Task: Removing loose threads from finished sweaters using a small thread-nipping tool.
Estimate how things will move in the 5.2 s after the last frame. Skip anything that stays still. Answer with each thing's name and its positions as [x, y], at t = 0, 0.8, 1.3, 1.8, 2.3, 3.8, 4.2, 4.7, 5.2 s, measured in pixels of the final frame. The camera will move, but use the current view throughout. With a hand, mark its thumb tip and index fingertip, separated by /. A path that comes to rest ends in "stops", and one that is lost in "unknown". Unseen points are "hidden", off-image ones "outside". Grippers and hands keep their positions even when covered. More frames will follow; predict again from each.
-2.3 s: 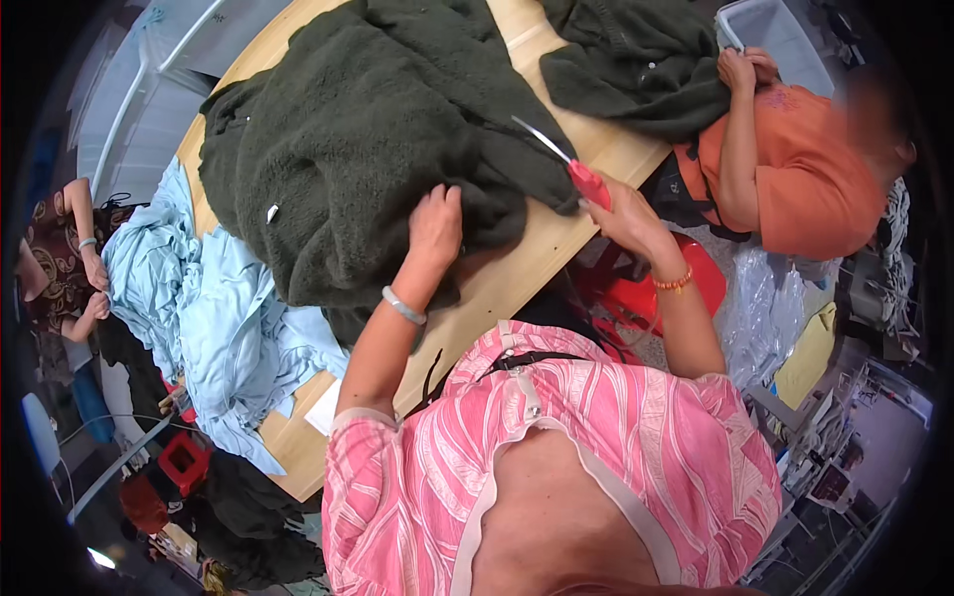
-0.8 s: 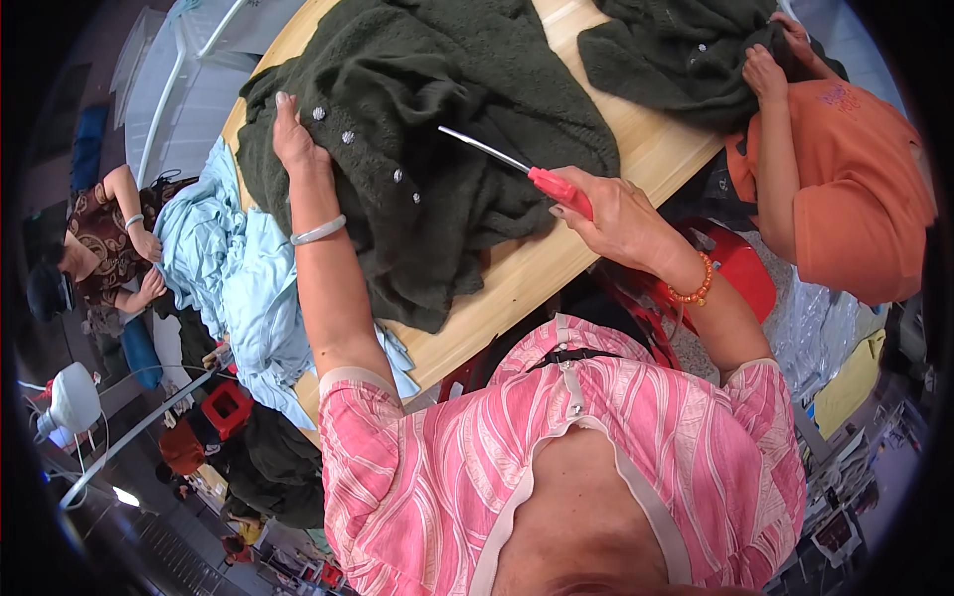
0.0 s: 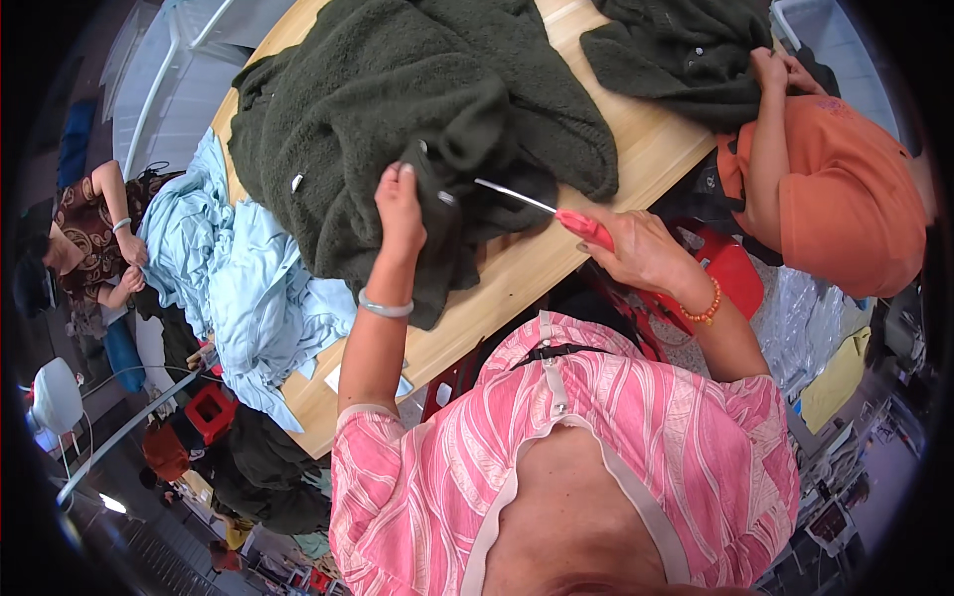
red-handled tool with long metal tip: [574, 222] [614, 178] [589, 173] [548, 53] [420, 76] [673, 61] [670, 43] [636, 249] [625, 235]
dark green buttoned sweater: [410, 149] [415, 152] [437, 161] [509, 120] [514, 105] [562, 53] [528, 86] [530, 108] [533, 120]
left hand: [412, 167]/[420, 158] [501, 216]/[501, 207] [402, 218]/[365, 216] [548, 204]/[539, 201] [560, 208]/[532, 186] [451, 63]/[462, 43] [498, 173]/[467, 147] [515, 183]/[508, 175] [525, 199]/[530, 194]
right hand: [587, 244]/[578, 213] [613, 206]/[602, 174] [595, 198]/[589, 175] [542, 90]/[561, 60] [446, 90]/[448, 79] [658, 90]/[674, 97] [661, 68]/[677, 52] [648, 268]/[650, 245] [634, 258]/[637, 234]

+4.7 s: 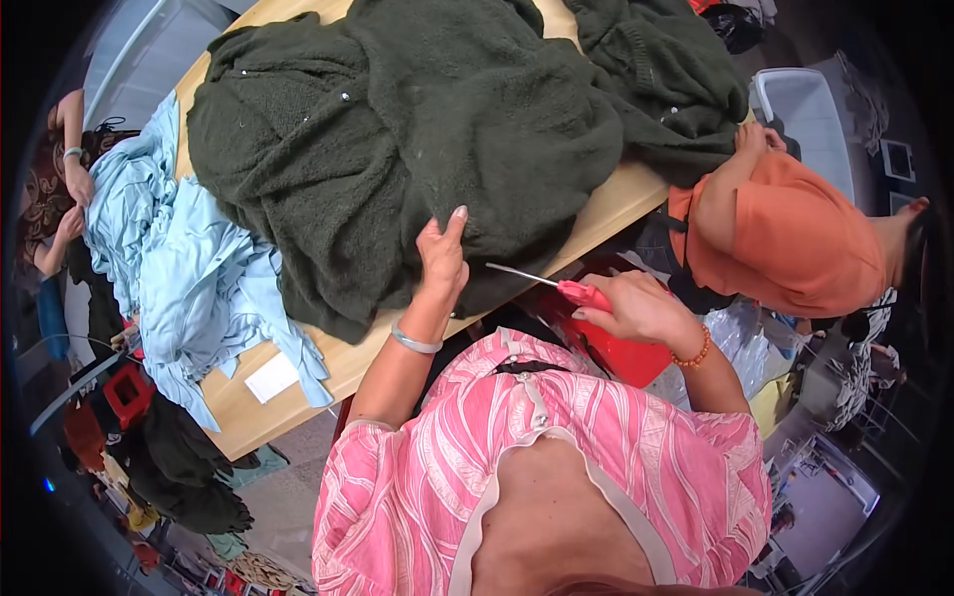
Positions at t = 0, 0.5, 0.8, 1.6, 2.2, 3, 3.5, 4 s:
red-handled tool with long metal tip: [574, 291] [565, 276] [557, 254] [535, 218] [524, 196] [589, 280] hidden hidden
dark green buttoned sweater: [492, 134] [492, 146] [492, 143] [497, 129] [503, 122] [501, 150] [533, 173] [705, 73]
left hand: [462, 208]/[456, 197] [469, 225]/[474, 220] [445, 189]/[439, 196] [425, 128]/[419, 126] [428, 153]/[434, 150] [480, 268]/[479, 210] [489, 327]/[511, 297] [676, 205]/[715, 129]
right hand: [584, 311]/[588, 288] [572, 300]/[577, 277] [562, 278]/[568, 254] [541, 244]/[548, 219] [534, 220]/[547, 203] [587, 304]/[598, 283] [515, 285]/[507, 248] [733, 71]/[758, 55]

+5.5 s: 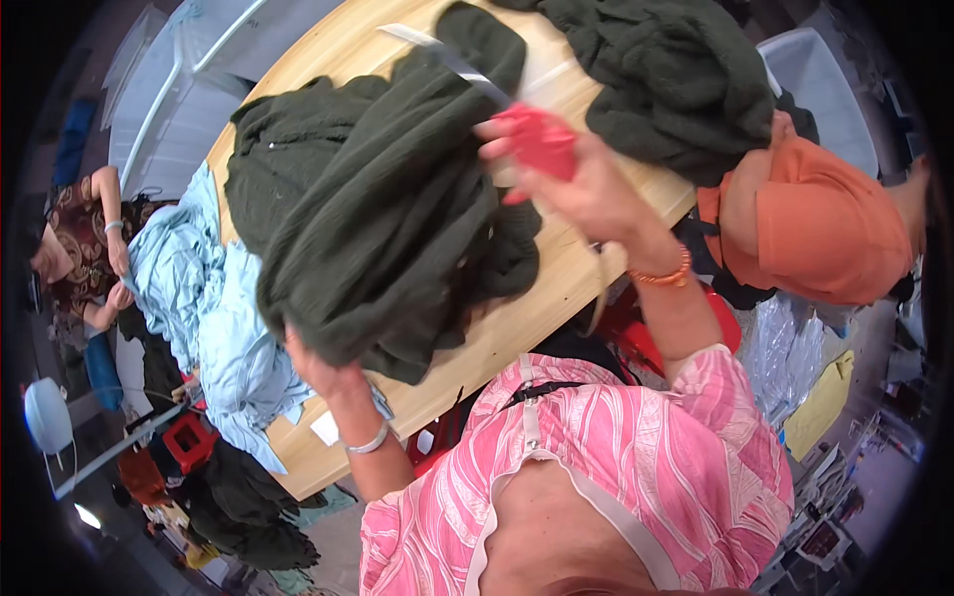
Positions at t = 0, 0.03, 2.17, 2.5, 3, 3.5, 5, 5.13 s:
red-handled tool with long metal tip: [529, 134] [546, 129] [486, 225] [356, 173] [434, 194] [465, 211] [526, 171] [522, 182]
dark green buttoned sweater: [388, 223] [380, 228] [382, 190] [386, 199] [372, 193] [366, 199] [461, 241] [462, 241]
left hand: [306, 308]/[310, 276] [288, 326]/[293, 292] [382, 194]/[358, 164] [386, 200]/[365, 169] [386, 204]/[369, 165] [367, 201]/[349, 176] [438, 392]/[434, 378] [428, 370]/[421, 350]
right hand: [506, 183]/[485, 145] [525, 172]/[508, 137] [492, 239]/[508, 221] [376, 191]/[394, 173] [445, 221]/[460, 199] [471, 240]/[489, 221] [518, 192]/[527, 183] [511, 205]/[519, 200]

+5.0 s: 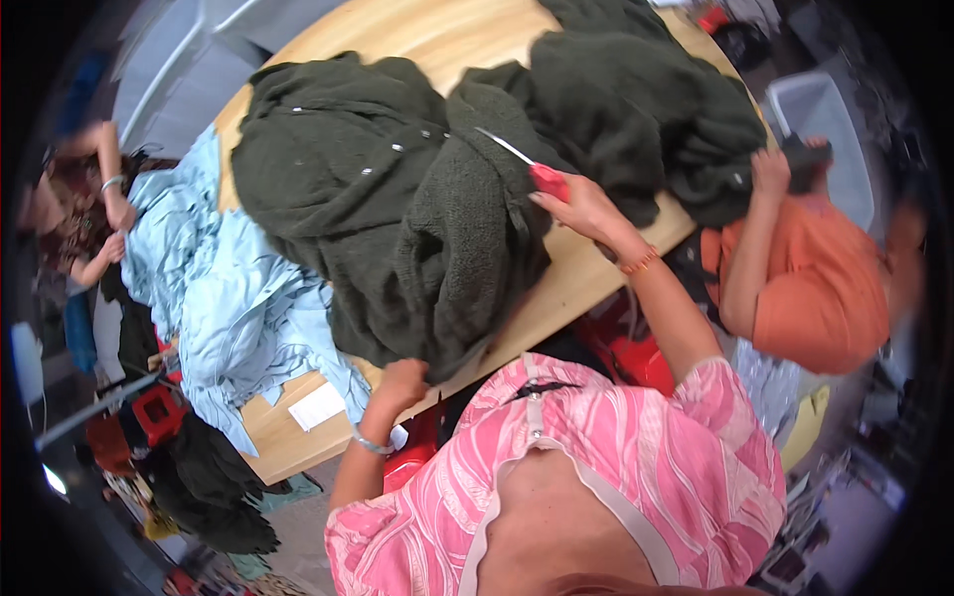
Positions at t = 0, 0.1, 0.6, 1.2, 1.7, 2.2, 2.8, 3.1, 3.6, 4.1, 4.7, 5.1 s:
red-handled tool with long metal tip: [544, 177] [537, 188] [557, 191] [622, 154] [609, 232] [573, 272] [566, 237] [557, 239] [576, 258] [566, 244] [531, 322] [484, 306]
dark green buttoned sweater: [470, 238] [472, 237] [464, 202] [455, 137] [454, 182] [448, 182] [450, 177] [444, 177] [452, 182] [448, 184] [469, 187] [461, 184]
left hand: [428, 386]/[425, 372] [423, 362]/[418, 341] [508, 214]/[491, 205] [373, 213]/[368, 159] [483, 263]/[474, 257] [449, 267]/[438, 263] [477, 169]/[472, 164] [464, 188]/[467, 189] [471, 214]/[471, 207] [479, 167]/[475, 162] [425, 226]/[427, 214] [390, 192]/[380, 181]
right hand: [535, 196]/[542, 189] [525, 208]/[532, 205] [548, 212]/[538, 195] [610, 169]/[600, 150] [596, 254]/[593, 234] [569, 293]/[571, 266] [561, 260]/[573, 246] [559, 262]/[567, 242] [577, 278]/[582, 258] [569, 274]/[576, 256] [549, 338]/[561, 332] [505, 320]/[512, 308]

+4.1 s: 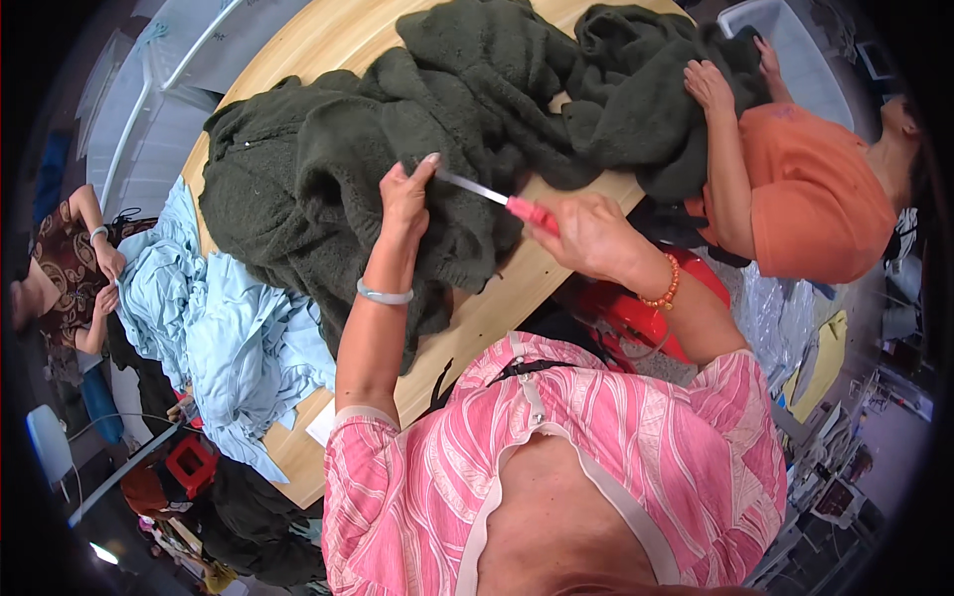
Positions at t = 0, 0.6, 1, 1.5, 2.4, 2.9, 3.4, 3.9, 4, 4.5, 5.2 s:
red-handled tool with long metal tip: [525, 210] [508, 297] [459, 291] outside [386, 194] [475, 168] [491, 162] [493, 172] [486, 179] [466, 180] [432, 230]
dark green buttoned sweater: [402, 179] [425, 176] [413, 175] [600, 56] [577, 71] stops
dark green buttoned sweater: [256, 194] [256, 194] [256, 194] [256, 194] [256, 194] [318, 144] [358, 137] [358, 129] [350, 144] [356, 155] [324, 197]
left hand: [426, 155]/[422, 150] [384, 225]/[385, 212] [340, 201]/[329, 193] [629, 176]/[626, 145] [394, 194]/[368, 166] [403, 154]/[389, 141] [410, 151]/[409, 146] [405, 164]/[399, 143] [393, 181]/[384, 157] [395, 195]/[389, 178] [338, 233]/[335, 228]
right hand: [534, 240]/[538, 221] [530, 309]/[542, 301] [483, 301]/[489, 287] [674, 30]/[693, 12] [407, 210]/[405, 190] [483, 186]/[487, 169] [504, 181]/[511, 172] [501, 189]/[501, 174] [498, 192]/[498, 177] [484, 199]/[489, 187] [452, 244]/[452, 227]

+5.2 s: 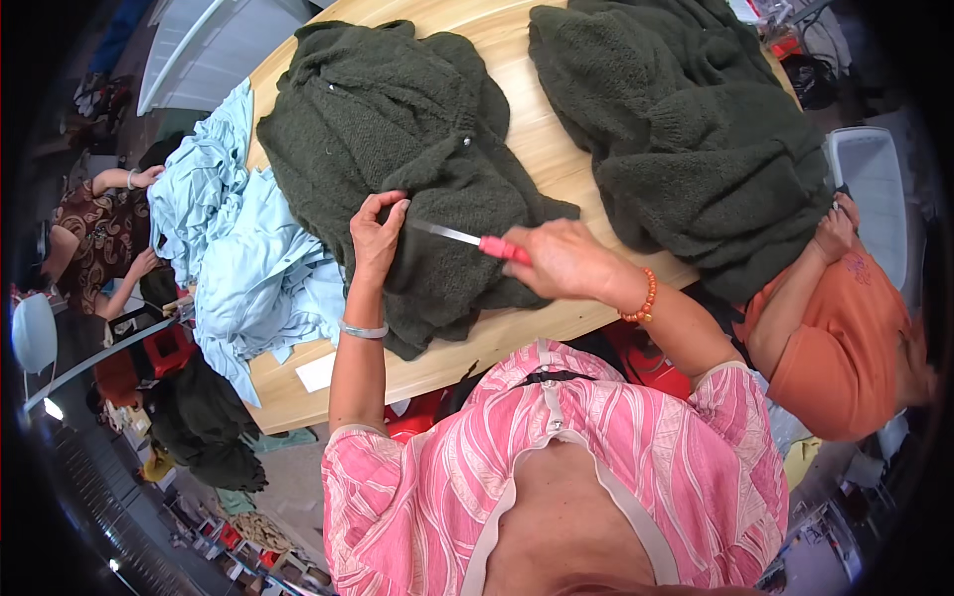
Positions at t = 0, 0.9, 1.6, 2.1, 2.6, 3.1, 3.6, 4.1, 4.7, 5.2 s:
red-handled tool with long metal tip: [498, 247] [536, 241] [571, 231] [598, 281] [569, 275] [584, 272] [579, 249] [508, 273] [480, 213] [450, 199]
dark green buttoned sweater: [410, 186] [397, 187] [415, 179] [403, 190] [378, 203] [397, 189] [401, 193] [399, 191] [390, 192] [383, 182]
left hand: [400, 202]/[399, 195] [462, 143]/[442, 118] [488, 157]/[472, 145] [483, 163]/[488, 163] [212, 260]/[198, 260] [332, 165]/[315, 147] [412, 278]/[383, 259] [368, 215]/[351, 212] [365, 156]/[354, 148] [362, 164]/[360, 167]
right hand: [512, 269]/[517, 251] [530, 265]/[544, 246] [573, 255]/[583, 240] [598, 304]/[606, 290] [577, 298]/[584, 280] [584, 292]/[593, 275] [584, 268]/[591, 253] [517, 292]/[512, 262] [484, 235]/[489, 211] [459, 222]/[465, 199]

